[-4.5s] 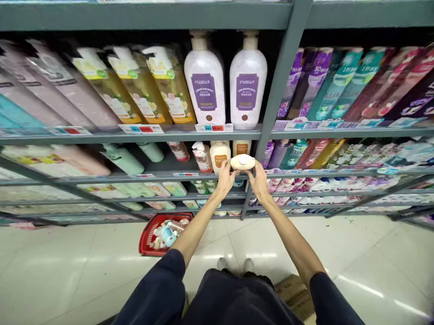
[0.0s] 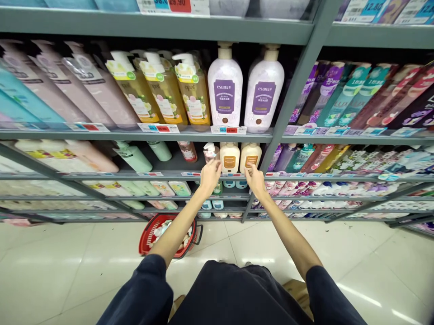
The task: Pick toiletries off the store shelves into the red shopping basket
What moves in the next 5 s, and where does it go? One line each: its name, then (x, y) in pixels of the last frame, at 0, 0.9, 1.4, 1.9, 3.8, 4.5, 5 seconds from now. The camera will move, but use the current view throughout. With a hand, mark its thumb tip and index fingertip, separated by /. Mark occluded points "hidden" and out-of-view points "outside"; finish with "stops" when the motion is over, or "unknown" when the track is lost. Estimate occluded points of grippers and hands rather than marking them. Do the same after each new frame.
left hand: (221, 164)/(222, 162) (222, 175)/(223, 173) (221, 173)/(223, 174) (233, 176)/(235, 174) (182, 273)/(185, 278) (150, 324)/outside unknown
right hand: (245, 168)/(246, 162) (249, 175)/(250, 173) (247, 174)/(248, 174) (247, 175)/(248, 175) (230, 239)/(230, 242) (177, 243)/(180, 241) (166, 251)/(168, 248)

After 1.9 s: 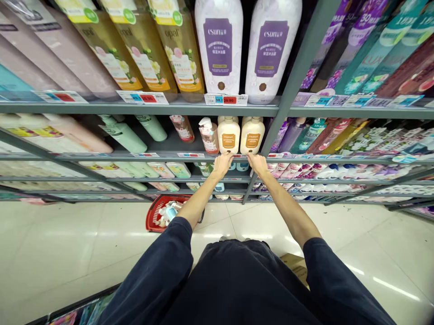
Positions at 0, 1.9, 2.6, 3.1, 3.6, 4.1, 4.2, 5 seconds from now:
cream pump bottle with orange label: hidden hidden hidden (177, 223) (164, 219) (134, 247) (129, 250) (126, 260)
left hand: (232, 158)/(234, 155) (185, 249)/(187, 253) (159, 288)/(169, 300) unknown
right hand: (247, 157)/(249, 157) (230, 219)/(230, 222) (181, 222)/(183, 220) (171, 228)/(172, 226) (169, 221)/(170, 221) (134, 247)/(127, 239) (127, 252)/(118, 243) (128, 279)/(157, 229)

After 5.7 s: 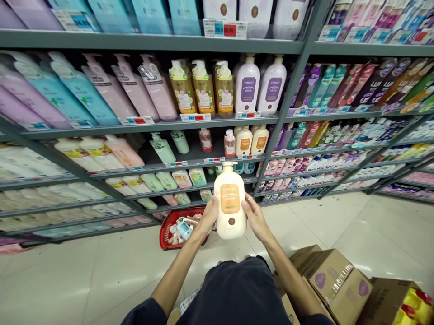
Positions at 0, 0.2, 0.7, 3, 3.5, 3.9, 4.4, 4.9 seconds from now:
cream pump bottle with orange label: (230, 203) (230, 202) (230, 201) (221, 244) (219, 249) (212, 253) (213, 248) (237, 234)
right hand: (243, 200)/(239, 188) (242, 199)/(238, 188) (243, 198)/(239, 188) (230, 237)/(225, 232) (226, 238)/(221, 233) (219, 241)/(215, 235) (222, 239)/(218, 230) (245, 225)/(241, 221)

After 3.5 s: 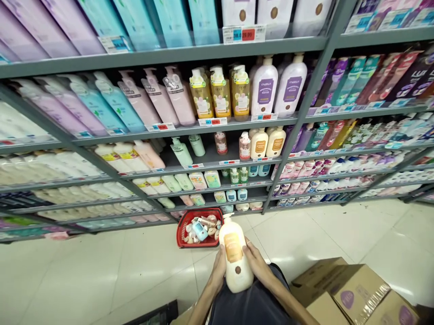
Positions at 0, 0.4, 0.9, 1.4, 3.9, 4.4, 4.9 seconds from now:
cream pump bottle with orange label: (235, 254) (227, 256) (229, 253) (255, 236) hidden hidden hidden
left hand: (223, 242)/(235, 240) (215, 247)/(229, 244) (218, 240)/(230, 236) (246, 229)/(252, 234) unknown
right hand: (243, 243)/(237, 236) (235, 246)/(230, 238) (238, 244)/(234, 233) (262, 231)/(257, 225) (274, 177)/(282, 172) (274, 177)/(282, 174) (273, 181)/(279, 179)

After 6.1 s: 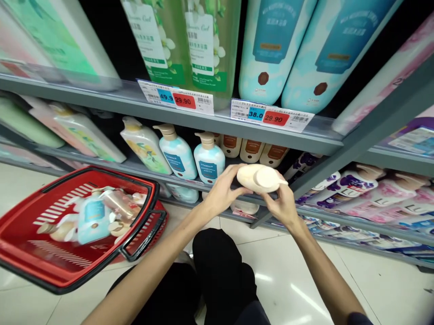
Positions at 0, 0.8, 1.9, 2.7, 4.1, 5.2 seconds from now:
cream pump bottle with orange label: (258, 179) (254, 163) (253, 153) stops
left hand: (253, 188)/(251, 167) (251, 174)/(243, 157) (250, 165)/(244, 149) (222, 190)/(224, 188) (247, 181)/(237, 169) (112, 223)/(123, 219)
right hand: (259, 189)/(265, 171) (253, 173)/(261, 163) (251, 162)/(260, 153) (245, 192)/(244, 192) (255, 170)/(257, 162) (237, 239)/(230, 234)

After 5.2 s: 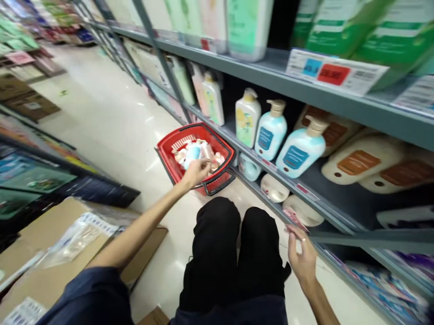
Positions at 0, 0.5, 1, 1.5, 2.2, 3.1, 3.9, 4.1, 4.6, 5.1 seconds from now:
cream pump bottle with orange label: hidden hidden (189, 169) (232, 207) (327, 213) (391, 199) (397, 199) (400, 196) (405, 193) (406, 188)
right hand: (292, 236)/(288, 227) (256, 245)/(250, 238) (255, 233)/(251, 228) (231, 219)/(229, 191) (322, 231)/(343, 211) (365, 214)/(415, 217) (361, 214)/(368, 210) (368, 211)/(370, 208) (374, 204)/(373, 201) (380, 201)/(375, 196)

